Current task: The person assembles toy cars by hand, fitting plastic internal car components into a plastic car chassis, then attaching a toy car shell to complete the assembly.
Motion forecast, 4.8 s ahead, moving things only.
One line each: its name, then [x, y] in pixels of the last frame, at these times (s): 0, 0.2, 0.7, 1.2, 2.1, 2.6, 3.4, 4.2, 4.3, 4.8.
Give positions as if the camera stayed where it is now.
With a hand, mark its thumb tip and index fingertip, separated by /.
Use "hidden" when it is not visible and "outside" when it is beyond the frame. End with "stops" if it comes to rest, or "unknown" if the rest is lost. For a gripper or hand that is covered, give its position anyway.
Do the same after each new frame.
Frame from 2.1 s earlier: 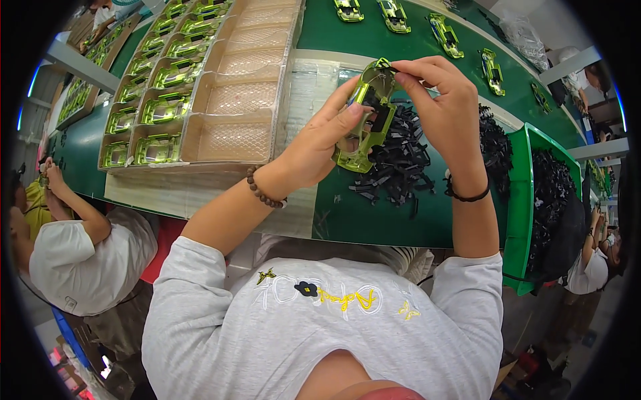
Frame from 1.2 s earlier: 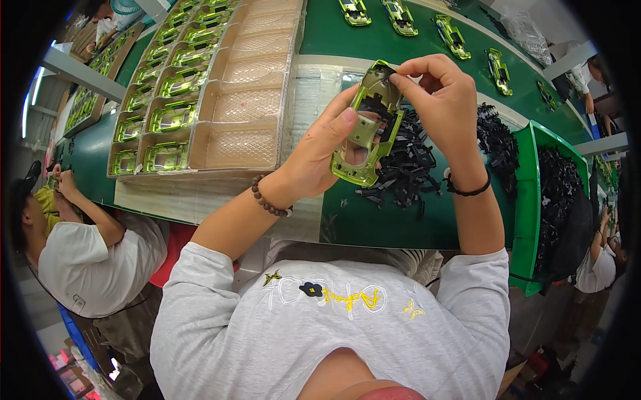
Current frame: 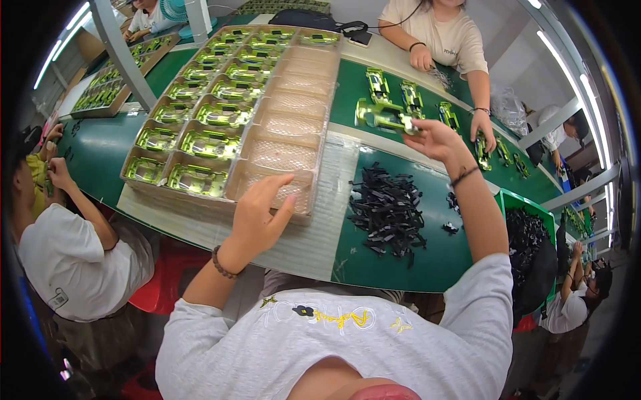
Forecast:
green toy car shell: [386, 118] [365, 94] [370, 85] stops
green toy car shell: [319, 38] [319, 38] [319, 38] [319, 38] [305, 30] [339, 19] [361, 143] [383, 193] [379, 198] [379, 207]
small black plastic strip: hidden hidden hidden hidden hidden hidden [396, 168] [414, 160] [400, 163] [393, 165]
left hand: [297, 201]/[293, 179] [287, 214]/[282, 199] [305, 64]/[304, 67] [316, 27]/[302, 41] [296, 36]/[297, 31] [334, 23]/[335, 24] [357, 140]/[361, 132] [373, 151]/[402, 170] [373, 158]/[400, 174] [377, 167]/[399, 182]
right hand: [410, 121]/[407, 122] [378, 100]/[376, 102] [369, 120]/[357, 120] [477, 219]/[473, 209] [444, 206]/[444, 198] [433, 208]/[432, 199] [405, 171]/[399, 163] [420, 166]/[417, 151] [409, 169]/[407, 159] [406, 167]/[405, 160]

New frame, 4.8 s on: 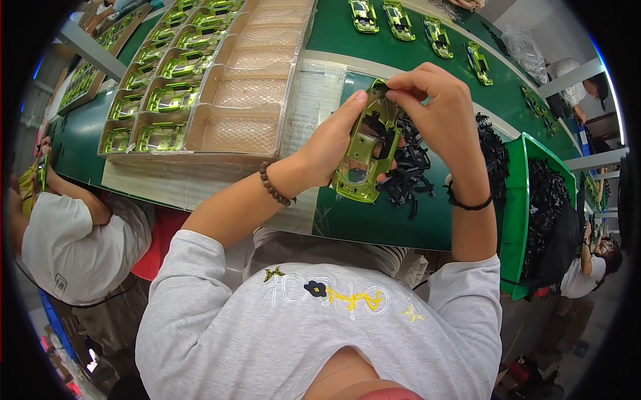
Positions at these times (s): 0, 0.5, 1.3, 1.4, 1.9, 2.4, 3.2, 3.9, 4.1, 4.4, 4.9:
green toy car shell: [369, 142] [375, 131] [496, 78] [496, 76] hidden hidden hidden hidden hidden hidden hidden
green toy car shell: [160, 137] [160, 137] [160, 137] [160, 137] [173, 128] [284, 144] [385, 105] [362, 102] [372, 109] [380, 105] [372, 111]
black plastic interior insert: hidden hidden hidden hidden hidden hidden [475, 173] [460, 168] [455, 154] [378, 112] [375, 98]
left hand: [361, 90]/[394, 111] [361, 98]/[372, 107] [364, 133]/[372, 117] [369, 129]/[375, 113] [166, 150]/[165, 143] [263, 155]/[248, 160] [370, 119]/[380, 72] [335, 75]/[372, 76] [347, 82]/[377, 77] [363, 103]/[381, 89] [363, 115]/[368, 90]
right hand: [400, 90]/[397, 81] [419, 92]/[413, 79] [500, 98]/[506, 98] [508, 101]/[513, 101] [487, 47]/[492, 29] [377, 164]/[360, 129] [401, 126]/[395, 101] [465, 175]/[464, 166] [459, 166]/[458, 153] [385, 143]/[375, 120] [384, 122]/[376, 104]

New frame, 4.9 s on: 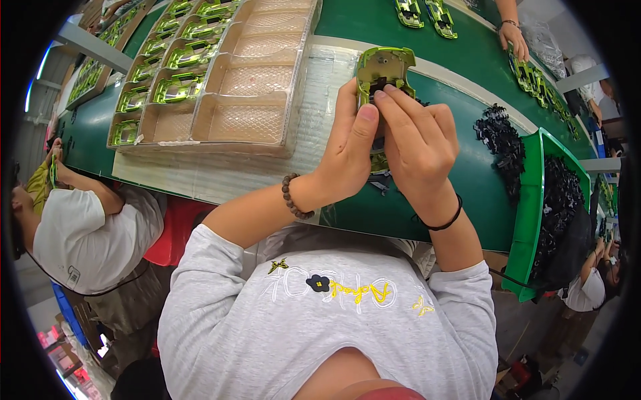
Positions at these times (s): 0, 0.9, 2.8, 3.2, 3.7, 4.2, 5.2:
green toy car shell: [381, 100] [381, 120] [374, 122] [367, 115] [369, 117] [366, 117] [364, 120]
black plastic interior insert: [382, 88] [378, 101] [372, 103] [369, 98] [371, 100] [366, 99] hidden
left hand: [369, 106]/[376, 78] [371, 96]/[376, 91] [354, 95]/[361, 86] [358, 92]/[362, 84] stops
right hand: [393, 113]/[384, 94] [382, 96]/[379, 85] [399, 110]/[397, 94] [438, 132]/[432, 123] [426, 130]/[422, 123] [432, 136]/[428, 124] [432, 129]/[432, 121]

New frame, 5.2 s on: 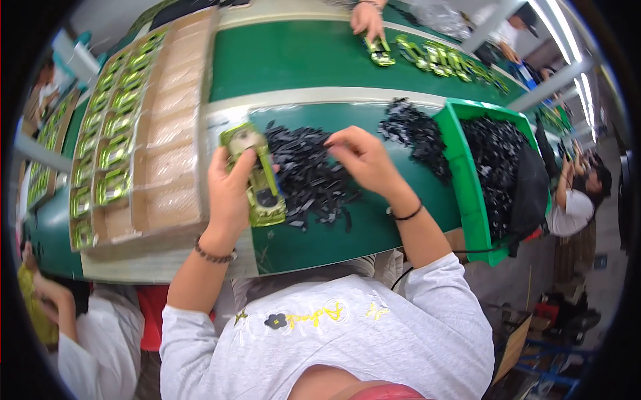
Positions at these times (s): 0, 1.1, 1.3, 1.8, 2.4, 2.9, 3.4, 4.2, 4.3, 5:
green toy car shell: [255, 175] [265, 182] [263, 182] [262, 184] [264, 182] [266, 183] [273, 189] [273, 191] [275, 189] [271, 183]
small black plastic strip: [327, 146] [270, 135] [257, 132] hidden hidden hidden hidden hidden hidden [262, 137]
left hand: [252, 149]/[255, 141] [274, 154]/[271, 141] [271, 153]/[266, 141] [269, 153]/[263, 143] [271, 154]/[266, 143] [273, 155]/[266, 145] [276, 161]/[273, 146] [277, 163]/[274, 147] [279, 162]/[276, 146] [270, 161]/[270, 143]
right hand: [334, 151]/[332, 144] [289, 133]/[277, 125] [285, 139]/[266, 128] [278, 149]/[255, 137] [277, 147]/[262, 134] [277, 147]/[262, 135] [272, 143]/[264, 132] [273, 143]/[270, 137] [274, 143]/[270, 136] [282, 143]/[278, 137]

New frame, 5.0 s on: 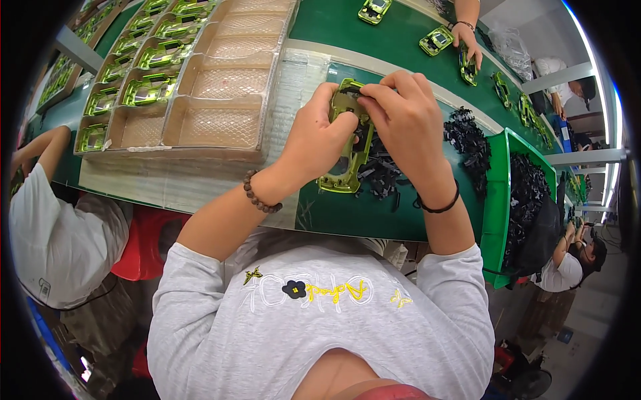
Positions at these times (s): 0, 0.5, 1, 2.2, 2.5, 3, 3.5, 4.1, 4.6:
green toy car shell: [351, 136] [347, 132] [348, 134] outside outside hidden hidden hidden hidden
green toy car shell: [148, 89] [148, 89] [148, 89] [148, 89] [160, 87] [206, 35] [369, 102] [376, 106] [377, 109]
black plastic interior insert: hidden hidden hidden hidden hidden hidden [436, 123] [429, 111] [370, 115]
left hand: [351, 115]/[351, 99] [347, 110]/[348, 96] [349, 113]/[349, 97] [169, 110]/[170, 96] [155, 107]/[162, 96] [228, 30]/[201, 9] [350, 76]/[390, 85] [382, 142]/[387, 81] [388, 134]/[392, 89]
right hand: [369, 102]/[370, 96] [368, 104]/[363, 94] [370, 93]/[366, 84] [341, 15]/[343, 16] [351, 5]/[352, 9] [462, 117]/[460, 108] [436, 131]/[437, 127] [435, 117]/[433, 106] [384, 104]/[387, 94]

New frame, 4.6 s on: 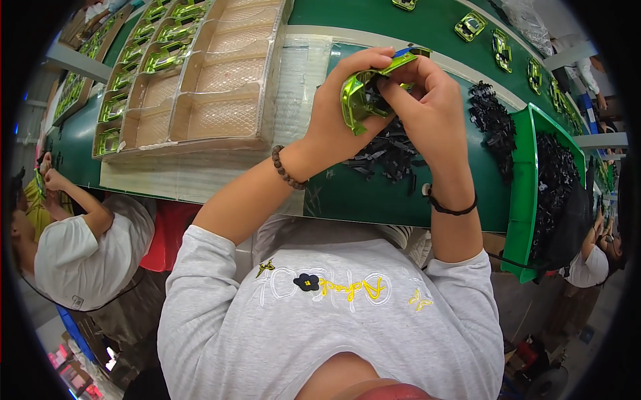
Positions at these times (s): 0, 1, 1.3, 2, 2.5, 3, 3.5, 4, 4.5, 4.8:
green toy car shell: [376, 85] [366, 79] [367, 80] [373, 70] [367, 74] [374, 94] [377, 97] [375, 99] [376, 105] [382, 104]
black plastic interior insert: [374, 93] [370, 77] [371, 80] [373, 62] [365, 61] [372, 76] [374, 80] [370, 79] [373, 78] [378, 75]
left hand: [394, 112]/[388, 62] [394, 106]/[371, 49] [398, 106]/[374, 50] [374, 82]/[359, 47] [350, 55]/[338, 35] [367, 75]/[368, 48] [366, 80]/[370, 55] [375, 72]/[378, 49] [376, 73]/[382, 47] [379, 67]/[384, 40]
right hand: [387, 80]/[390, 70] [377, 77]/[378, 60] [379, 80]/[379, 63] [371, 70]/[372, 57] [412, 59]/[428, 41] [379, 71]/[378, 58] [381, 74]/[380, 61] [376, 74]/[377, 66] [385, 68]/[379, 63] [391, 59]/[389, 55]

